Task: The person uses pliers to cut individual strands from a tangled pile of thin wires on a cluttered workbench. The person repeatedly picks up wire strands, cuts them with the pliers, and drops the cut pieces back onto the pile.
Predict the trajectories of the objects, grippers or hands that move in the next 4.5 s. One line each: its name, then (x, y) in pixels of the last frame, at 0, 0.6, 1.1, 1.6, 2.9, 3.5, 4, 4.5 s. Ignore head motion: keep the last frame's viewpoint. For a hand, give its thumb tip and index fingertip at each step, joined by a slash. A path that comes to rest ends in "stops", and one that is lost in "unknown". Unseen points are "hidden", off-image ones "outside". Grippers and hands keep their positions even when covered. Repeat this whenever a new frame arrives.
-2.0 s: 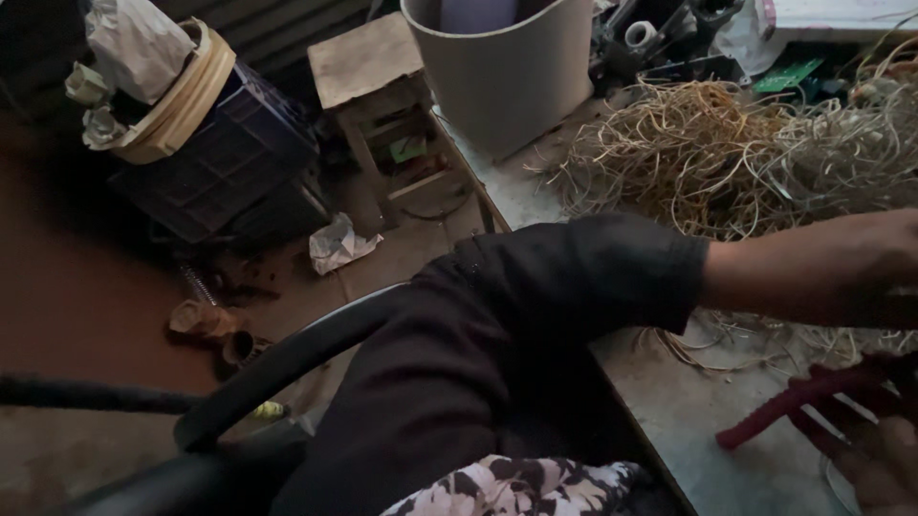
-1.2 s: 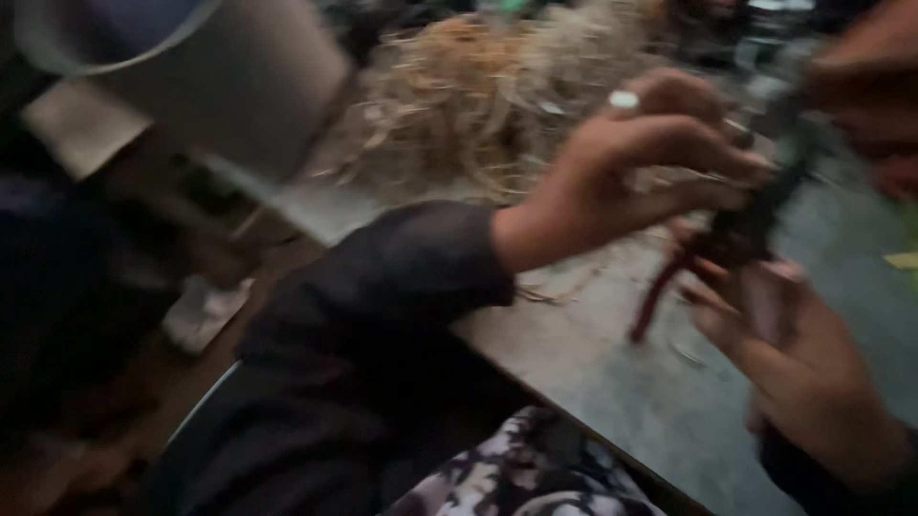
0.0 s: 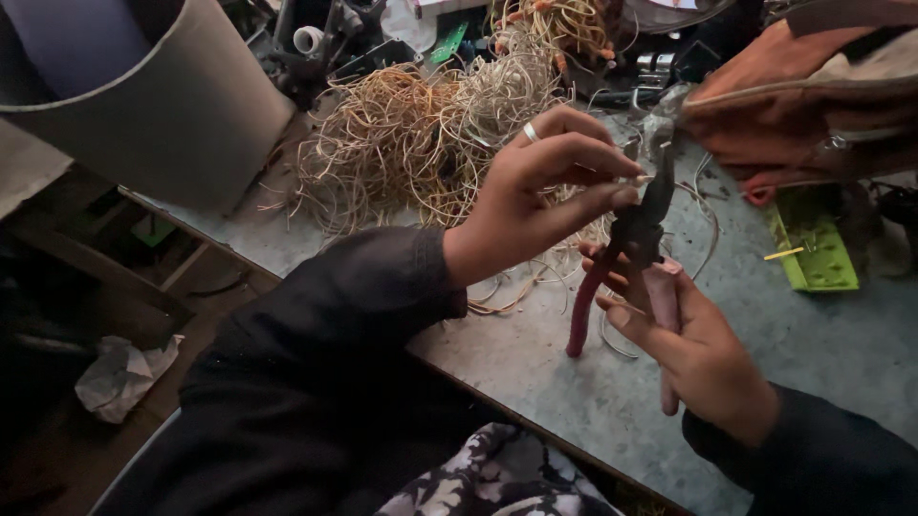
pliers with red and pink handles: (635, 247) (638, 246) (637, 241) (634, 241) (622, 229) (621, 242) (637, 238) (639, 239)
right hand: (620, 306)/(614, 244) (618, 305)/(605, 253) (620, 298)/(585, 258) (609, 287)/(587, 278) (610, 257)/(571, 259) (614, 267)/(578, 271) (627, 261)/(593, 267) (628, 259)/(593, 263)

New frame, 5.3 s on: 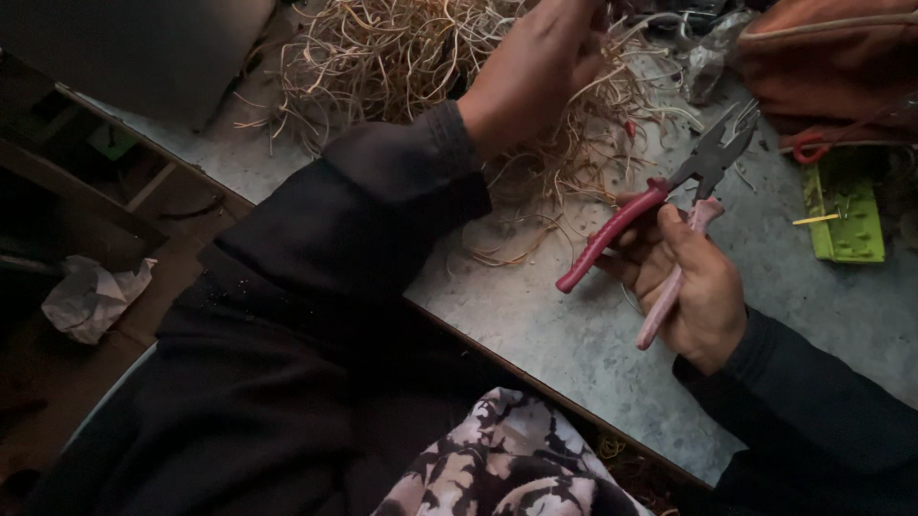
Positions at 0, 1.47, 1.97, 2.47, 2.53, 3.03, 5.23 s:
pliers with red and pink handles: (691, 181) (860, 168) (652, 215) (599, 257) (599, 256) (587, 262) (585, 256)
tangled bunch of whitish wires: (514, 20) hidden hidden hidden hidden hidden (546, 10)
left hand: (601, 51)/(601, 16) (636, 146)/(631, 143) (579, 92)/(580, 89) (612, 37)/(620, 35) (612, 37)/(624, 34) (647, 160)/(666, 122) outside
right hand: (676, 207)/(626, 205) (871, 204)/(795, 198) (630, 265)/(595, 259) (597, 311)/(568, 299) (597, 310)/(568, 298) (592, 317)/(560, 300) (589, 308)/(556, 294)

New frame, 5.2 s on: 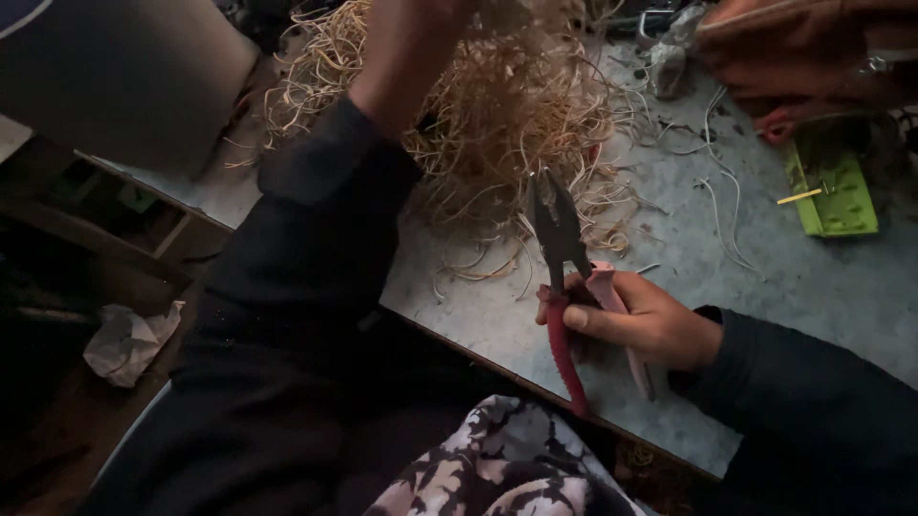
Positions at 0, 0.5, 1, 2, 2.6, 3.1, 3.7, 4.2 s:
pliers with red and pink handles: (568, 261) (572, 260) (554, 260) (609, 220) (597, 228) (588, 216) (632, 188) (703, 176)
tangled bunch of whitish wires: (514, 26) (501, 25) (486, 24) (478, 9) (531, 18) (545, 49) (560, 35) (597, 25)
right hand: (573, 312)/(544, 300) (577, 312)/(549, 303) (568, 305)/(545, 296) (603, 263)/(592, 248) (592, 273)/(583, 263) (587, 262)/(578, 247) (627, 218)/(605, 218) (758, 248)/(759, 189)

